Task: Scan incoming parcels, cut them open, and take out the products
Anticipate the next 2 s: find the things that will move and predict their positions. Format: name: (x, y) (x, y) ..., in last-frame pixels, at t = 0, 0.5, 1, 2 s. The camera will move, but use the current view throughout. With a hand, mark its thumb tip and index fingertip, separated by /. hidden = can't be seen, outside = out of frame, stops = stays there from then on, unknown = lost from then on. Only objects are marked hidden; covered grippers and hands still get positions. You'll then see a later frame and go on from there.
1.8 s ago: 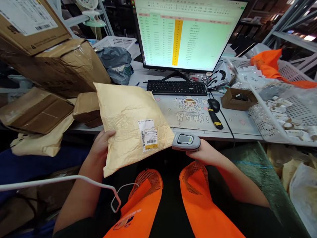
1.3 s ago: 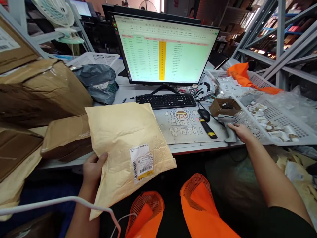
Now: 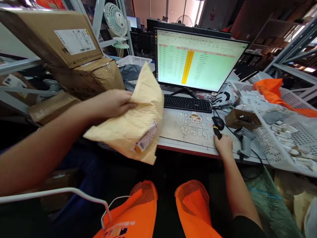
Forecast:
yellow padded envelope: (136, 122) (143, 110) (144, 120) (147, 140)
black and yellow utility knife: (217, 132) (201, 134) (188, 106) (232, 144)
left hand: (136, 107)/(134, 107) (139, 86)/(128, 89) (133, 109)/(124, 112) (173, 116)/(161, 118)
right hand: (215, 136)/(220, 137) (190, 131)/(191, 120) (190, 107)/(190, 97) (167, 121)/(168, 113)

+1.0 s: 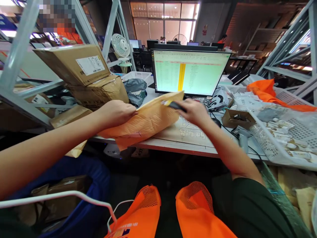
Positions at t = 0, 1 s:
yellow padded envelope: (144, 122) (146, 137)
black and yellow utility knife: (175, 106) (220, 137)
left hand: (134, 113)/(127, 116) (167, 116)/(157, 119)
right hand: (182, 109)/(182, 100) (163, 121)/(163, 115)

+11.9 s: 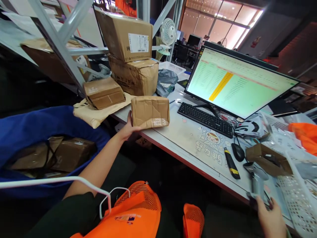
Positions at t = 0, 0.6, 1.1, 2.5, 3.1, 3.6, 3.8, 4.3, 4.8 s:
gray barcode scanner: (257, 181) (267, 188) (223, 172) (266, 186) stops
black and yellow utility knife: (231, 163) (231, 163) (231, 163) (231, 163) (231, 163) (230, 156) (198, 155) stops
small brown cardboard box: (150, 112) (167, 134) (180, 137) (157, 118) (148, 123) (165, 125) (173, 127) (184, 127) (184, 127)
left hand: (142, 128)/(134, 110) (147, 134)/(156, 136) (158, 134)/(167, 141) (152, 113)/(147, 102) (140, 124)/(133, 118) (152, 114)/(151, 117) (159, 116)/(158, 119) (185, 146)/(183, 138) (187, 146)/(184, 137)
right hand: (255, 195)/(270, 199) (252, 185)/(257, 185) (224, 188)/(220, 179) (215, 127)/(219, 129) (215, 135)/(219, 132) (228, 162)/(233, 157) (202, 162)/(202, 149) (199, 164)/(196, 152) (201, 163)/(197, 151)

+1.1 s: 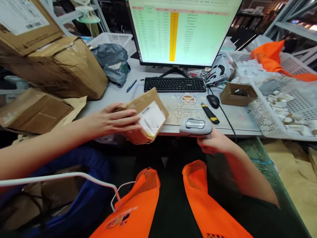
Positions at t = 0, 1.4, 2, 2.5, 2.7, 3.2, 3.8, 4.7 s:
gray barcode scanner: (196, 128) (237, 118) stops
black and yellow utility knife: (210, 114) (210, 114) (210, 114) (205, 109) (175, 124) (170, 126) (170, 124) (190, 128)
small brown cardboard box: (146, 117) (114, 110) (111, 120) (133, 113) (140, 110) (144, 106) (144, 105) hidden
left hand: (118, 127)/(133, 128) (101, 108)/(89, 98) (100, 126)/(89, 124) (109, 109)/(110, 112) (115, 107)/(120, 110) (156, 123)/(147, 117) (157, 122)/(148, 116) unknown
right hand: (200, 140)/(197, 134) (185, 89)/(189, 89) (186, 97)/(190, 92) (204, 115)/(207, 109) (177, 128)/(174, 117) (173, 132)/(167, 123) (173, 130)/(166, 122) (190, 131)/(187, 125)

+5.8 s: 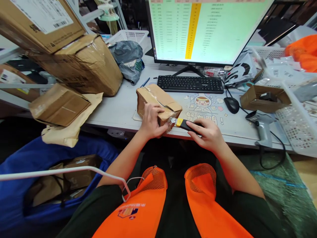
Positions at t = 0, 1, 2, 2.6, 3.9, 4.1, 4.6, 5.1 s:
black and yellow utility knife: (186, 125) (179, 126) (222, 112) (221, 115) stops
small brown cardboard box: (158, 106) (167, 119) (175, 116) (171, 120) (172, 123) (171, 115) (166, 114) (167, 112)
flat plastic-wrapped product packs: hidden hidden hidden hidden (172, 123) (172, 123) (172, 123) (161, 115)
left hand: (168, 122)/(163, 112) (160, 130)/(147, 128) (166, 117)/(166, 105) (164, 118)/(180, 97) (165, 96)/(161, 98) (165, 99)/(165, 92) (142, 124)/(131, 125) (152, 123)/(158, 104)
right hand: (190, 131)/(186, 123) (183, 135)/(176, 123) (222, 114)/(223, 110) (177, 122)/(178, 120) (190, 134)/(188, 121) (183, 115)/(187, 105) (203, 101)/(198, 102) (179, 115)/(180, 108)

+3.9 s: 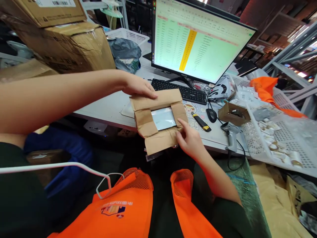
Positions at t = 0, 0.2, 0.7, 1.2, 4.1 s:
small brown cardboard box: (160, 121) (161, 114) (156, 112) (157, 111) hidden
flat plastic-wrapped product packs: (163, 118) (163, 118) (163, 118) (155, 109) hidden
left hand: (158, 96)/(153, 99) (158, 98)/(158, 93) (132, 118)/(121, 117) (142, 118)/(150, 103) unknown
right hand: (176, 132)/(175, 120) (172, 116)/(176, 108) (189, 107)/(185, 107) (167, 116)/(169, 111) (255, 165)/(255, 162)

